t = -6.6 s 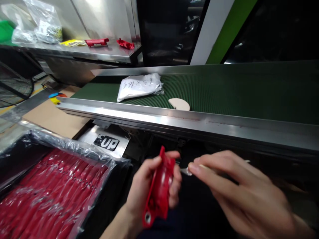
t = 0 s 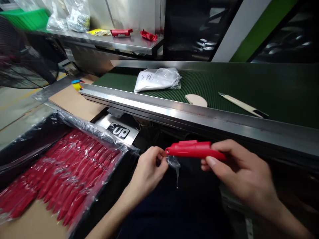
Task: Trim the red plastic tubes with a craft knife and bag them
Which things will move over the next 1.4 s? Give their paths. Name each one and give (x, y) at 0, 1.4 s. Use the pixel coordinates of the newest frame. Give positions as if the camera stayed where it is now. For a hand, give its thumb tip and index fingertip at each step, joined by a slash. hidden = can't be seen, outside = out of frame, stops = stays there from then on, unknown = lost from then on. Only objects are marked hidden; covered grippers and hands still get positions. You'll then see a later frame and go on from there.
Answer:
red plastic tube: (195, 150) (180, 173)
small clear plastic bag: (173, 165) (167, 176)
right hand: (207, 160)/(205, 157) (200, 190)/(185, 183)

